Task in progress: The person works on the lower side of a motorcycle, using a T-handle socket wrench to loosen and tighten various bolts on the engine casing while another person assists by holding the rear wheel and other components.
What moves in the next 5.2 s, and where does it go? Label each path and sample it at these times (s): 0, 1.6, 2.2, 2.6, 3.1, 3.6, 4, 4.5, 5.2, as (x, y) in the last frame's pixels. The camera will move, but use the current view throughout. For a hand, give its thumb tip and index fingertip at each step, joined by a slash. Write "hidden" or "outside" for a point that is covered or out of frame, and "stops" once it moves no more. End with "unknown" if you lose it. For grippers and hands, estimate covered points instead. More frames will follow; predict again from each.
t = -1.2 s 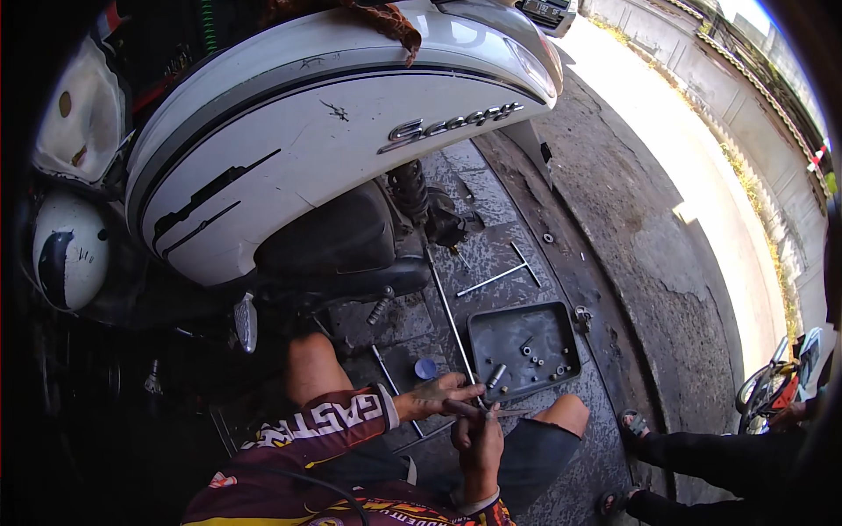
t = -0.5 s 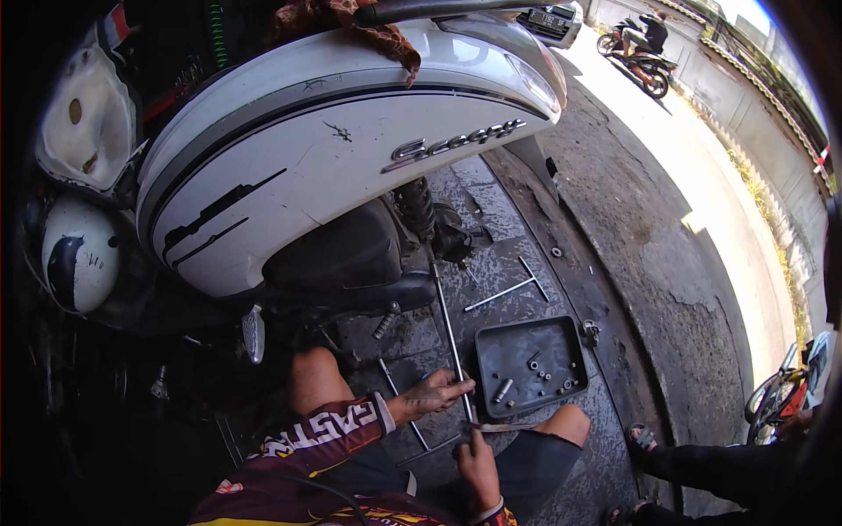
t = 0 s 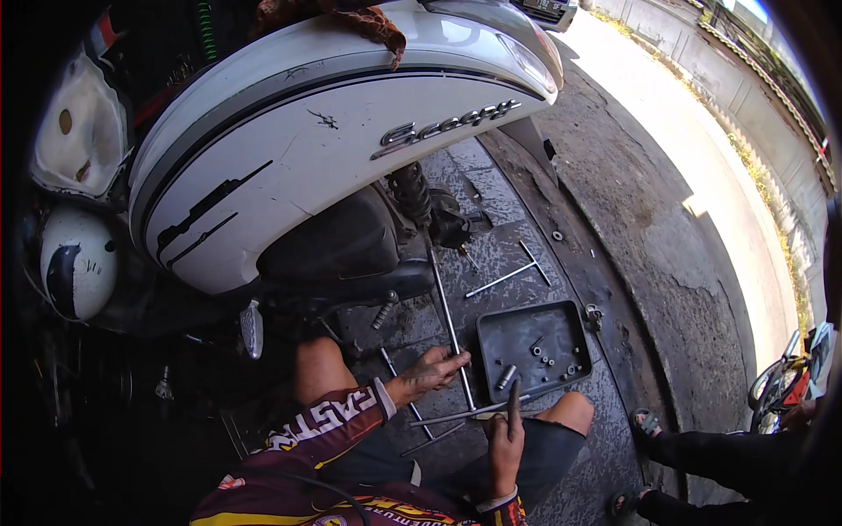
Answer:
left hand: (467, 355)/(465, 366) (465, 339)/(466, 354) (473, 360)/(468, 371) (469, 345)/(464, 357) (472, 347)/(464, 358) (479, 375)/(473, 381) (480, 366)/(471, 372) (473, 355)/(469, 362) (470, 349)/(465, 356)
right hand: (481, 424)/(508, 390) (470, 392)/(477, 374) (441, 426)/(446, 411) (477, 425)/(495, 392) (459, 407)/(441, 409) (468, 422)/(473, 397) (473, 421)/(482, 395) (459, 424)/(471, 398) (479, 399)/(473, 401)

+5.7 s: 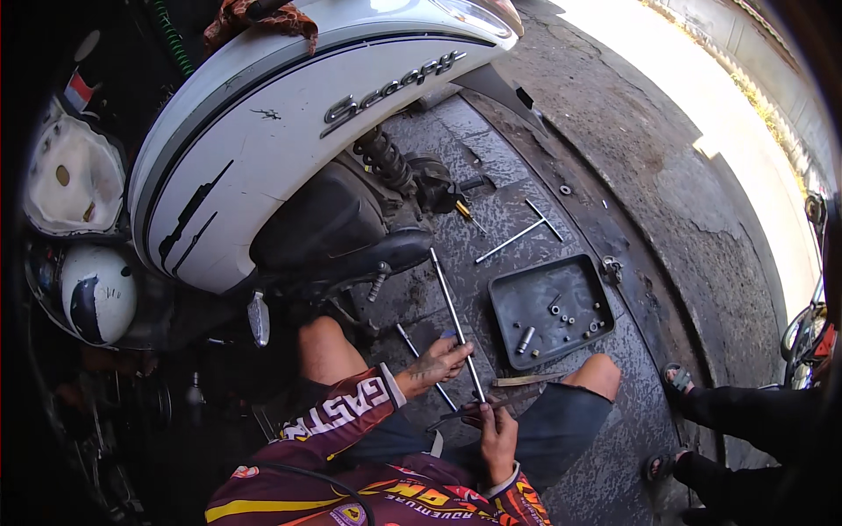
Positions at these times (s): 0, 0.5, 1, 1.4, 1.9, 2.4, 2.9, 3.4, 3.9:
long steel T-handle socket wrench: (459, 333) (421, 322) (419, 322) (418, 313) (423, 317) (419, 311) stops
left hand: (472, 343)/(467, 356) (432, 331)/(437, 341) (429, 333)/(432, 345) (423, 321)/(429, 336) (429, 325)/(436, 341) (424, 320)/(434, 335) (440, 343)/(443, 358) (435, 332)/(438, 346) (420, 317)/(426, 334)
right hand: (485, 405)/(480, 397) (456, 396)/(457, 379) (448, 408)/(453, 382) (444, 409)/(447, 377) (446, 413)/(448, 383) (450, 405)/(450, 376) (433, 423)/(410, 407) (423, 437)/(417, 417) (421, 438)/(425, 405)

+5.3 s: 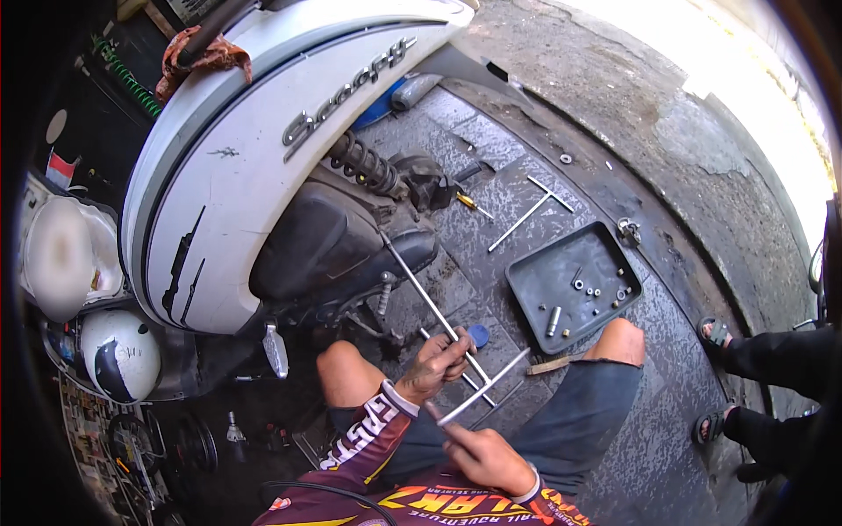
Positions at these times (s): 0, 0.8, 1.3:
left hand: (468, 336)/(473, 349) (442, 316)/(459, 328) (444, 324)/(457, 340)
right hand: (452, 449)/(442, 425) (485, 397)/(472, 347) (463, 390)/(466, 352)

